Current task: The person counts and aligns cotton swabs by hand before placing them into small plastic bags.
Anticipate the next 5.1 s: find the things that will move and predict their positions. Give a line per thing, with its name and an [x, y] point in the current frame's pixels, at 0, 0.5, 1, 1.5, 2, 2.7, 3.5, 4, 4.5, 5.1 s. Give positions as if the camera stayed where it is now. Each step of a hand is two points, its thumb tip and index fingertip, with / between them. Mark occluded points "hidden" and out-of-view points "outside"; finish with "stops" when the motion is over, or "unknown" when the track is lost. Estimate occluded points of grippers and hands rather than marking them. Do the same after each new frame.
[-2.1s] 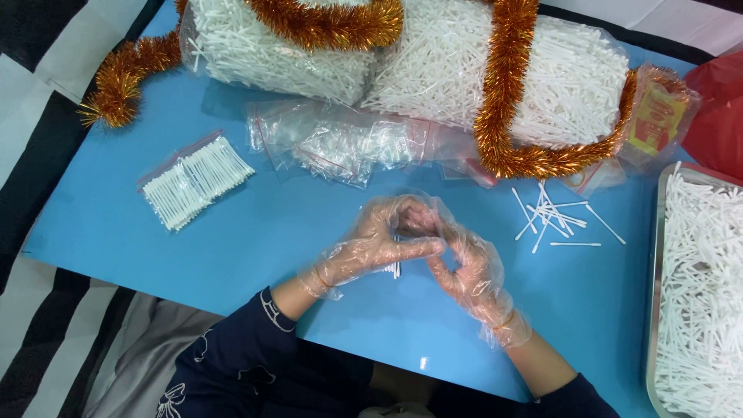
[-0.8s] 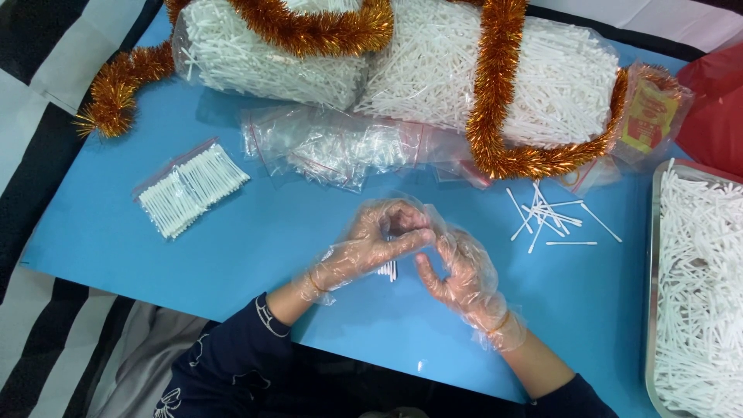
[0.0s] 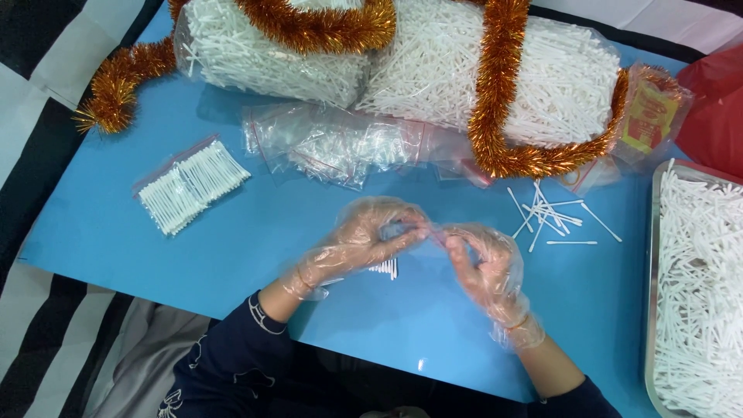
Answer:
small clear zip bag: [427, 235] [415, 258] [414, 259] [414, 260] [413, 258] [433, 219] [430, 230] [430, 237] stops
left hand: [435, 233]/[432, 233] [437, 245]/[445, 242] [430, 244]/[442, 241] [432, 248]/[441, 241] [434, 242]/[439, 241] [422, 208]/[435, 204] [415, 225]/[424, 215] [421, 234]/[427, 222] [419, 229]/[426, 214] [423, 228]/[428, 213]
right hand: [446, 232]/[436, 234] [440, 244]/[431, 242] [445, 245]/[438, 243] [444, 247]/[440, 247] [436, 257]/[433, 246] [457, 223]/[462, 227] [443, 243]/[453, 265] [424, 260]/[450, 259] [450, 245]/[455, 257] [434, 248]/[442, 251]

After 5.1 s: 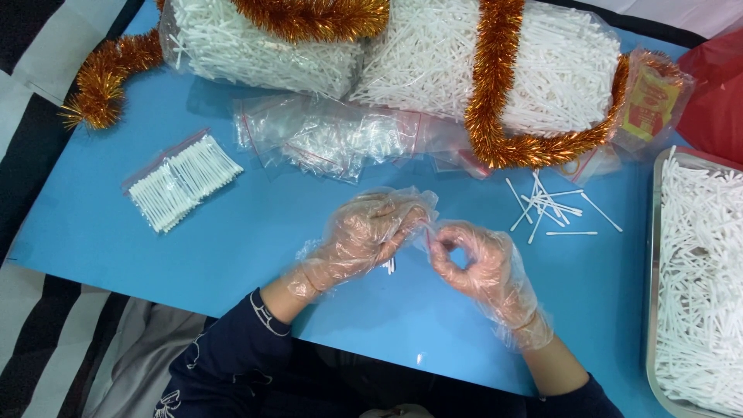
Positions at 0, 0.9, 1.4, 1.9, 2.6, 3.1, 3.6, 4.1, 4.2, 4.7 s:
small clear zip bag: [423, 235] [418, 210] [427, 210] [464, 203] [458, 205] stops
left hand: [418, 222]/[424, 207] [418, 233]/[401, 235] [422, 245]/[404, 242] [405, 234]/[371, 213] [386, 274]/[361, 250] [383, 268]/[374, 267] [417, 264]/[414, 254] [438, 266]/[437, 257] [434, 269]/[434, 256] [406, 282]/[410, 247]
right hand: [430, 242]/[438, 245] [440, 235]/[440, 235] [446, 225]/[453, 243] [451, 216]/[454, 233] [410, 261]/[380, 222] [410, 256]/[410, 263] [411, 267]/[414, 255] [395, 257]/[376, 239] [396, 257]/[379, 237] [409, 261]/[397, 252]

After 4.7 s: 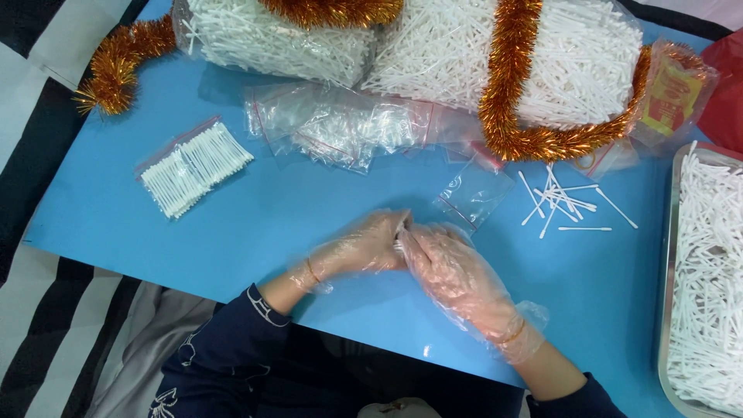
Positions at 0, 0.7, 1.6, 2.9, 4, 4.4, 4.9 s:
small clear zip bag: [471, 195] [471, 195] [442, 203] [425, 236] [423, 219] [419, 231] [429, 240]
bunch of white cotton swabs: [402, 236] [484, 195] [463, 215] [460, 233] [467, 234] [443, 246] [438, 249]
left hand: [414, 272]/[418, 238] [421, 222]/[433, 183] [422, 220]/[426, 208] [414, 222]/[424, 216] [436, 249]/[435, 193] [430, 260]/[441, 218] [451, 259]/[462, 224]
right hand: [418, 251]/[406, 241] [491, 212]/[495, 193] [466, 226]/[458, 222] [432, 252]/[437, 246] [460, 249]/[467, 233] [475, 255]/[477, 239] [476, 252]/[463, 241]

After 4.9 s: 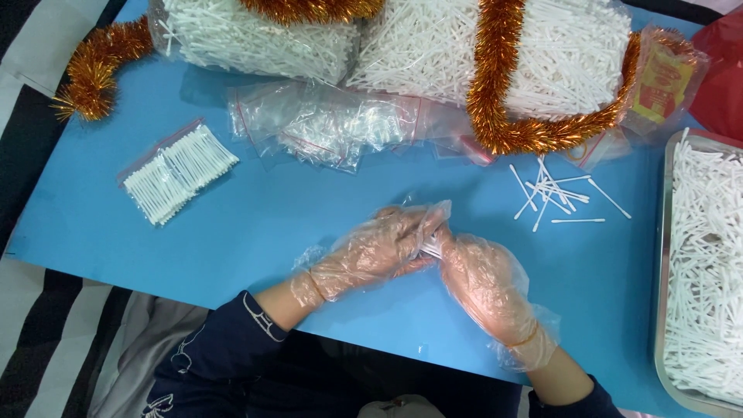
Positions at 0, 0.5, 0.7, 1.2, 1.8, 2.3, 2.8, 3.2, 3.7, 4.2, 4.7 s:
small clear zip bag: [418, 238] [415, 244] [413, 237] [414, 240] [419, 245] [422, 238] [426, 256] [421, 230] [414, 224] [422, 230] [441, 223]
bunch of white cotton swabs: [431, 246] [421, 248] [414, 237] [415, 247] [421, 249] [426, 236] [433, 252] [421, 234] [413, 227] [422, 233] [441, 229]
left hand: [442, 256]/[451, 221] [431, 275]/[447, 202] [427, 245]/[429, 200] [410, 235]/[414, 188] [408, 239]/[397, 191] [417, 246]/[430, 202] [431, 241]/[427, 231] [415, 210]/[418, 198] [404, 205]/[411, 199] [418, 215]/[420, 213] [423, 232]/[427, 229]
right hand: [470, 247]/[456, 237] [457, 262]/[453, 271] [447, 250]/[442, 254] [441, 258]/[433, 230] [403, 264]/[416, 199] [435, 255]/[416, 226] [445, 264]/[432, 213] [430, 251]/[421, 213] [427, 252]/[422, 225] [429, 251]/[423, 237] [460, 234]/[459, 212]

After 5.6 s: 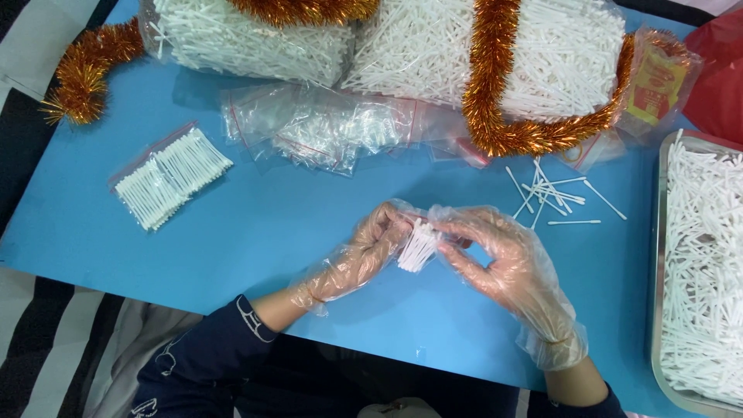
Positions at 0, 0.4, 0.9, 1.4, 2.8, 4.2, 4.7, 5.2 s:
small clear zip bag: [419, 242] [413, 249] [426, 233] [426, 235] [418, 238] [435, 249] [439, 254] [431, 253]
bunch of white cotton swabs: [419, 245] [412, 255] [426, 237] [426, 237] [417, 239] [435, 254] [438, 256] [431, 256]
left hand: [416, 220]/[415, 227] [418, 227]/[422, 232] [442, 256]/[428, 249] [450, 253]/[443, 236] [442, 263]/[440, 251] [427, 251]/[420, 268] [428, 256]/[416, 261] [438, 265]/[436, 258]

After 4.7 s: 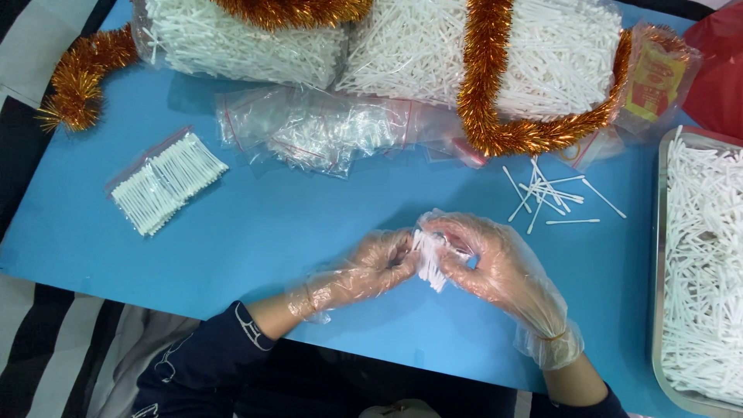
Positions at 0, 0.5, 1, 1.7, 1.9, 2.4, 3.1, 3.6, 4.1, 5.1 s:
small clear zip bag: [434, 255] [425, 254] [421, 257] [423, 247] [423, 255] [423, 263] [427, 258] [421, 272] [417, 248] [410, 263]
bunch of white cotton swabs: [433, 258] [425, 258] [420, 261] [423, 251] [423, 259] [423, 267] [427, 263] [421, 276] [417, 251] [410, 268]
left hand: [424, 257]/[411, 263] [433, 267]/[431, 259] [439, 277]/[439, 255] [440, 264]/[439, 255] [426, 269]/[418, 277] [434, 237]/[432, 237] [424, 236]/[410, 238] [420, 243]/[412, 253] [408, 225]/[393, 234] [418, 236]/[414, 243]
right hand: [433, 261]/[420, 231] [432, 252]/[424, 237] [424, 265]/[407, 241] [441, 248]/[431, 232] [437, 252]/[429, 240] [430, 250]/[431, 223] [430, 235]/[443, 219] [419, 238]/[431, 227] [445, 232]/[445, 232] [424, 237]/[426, 242]

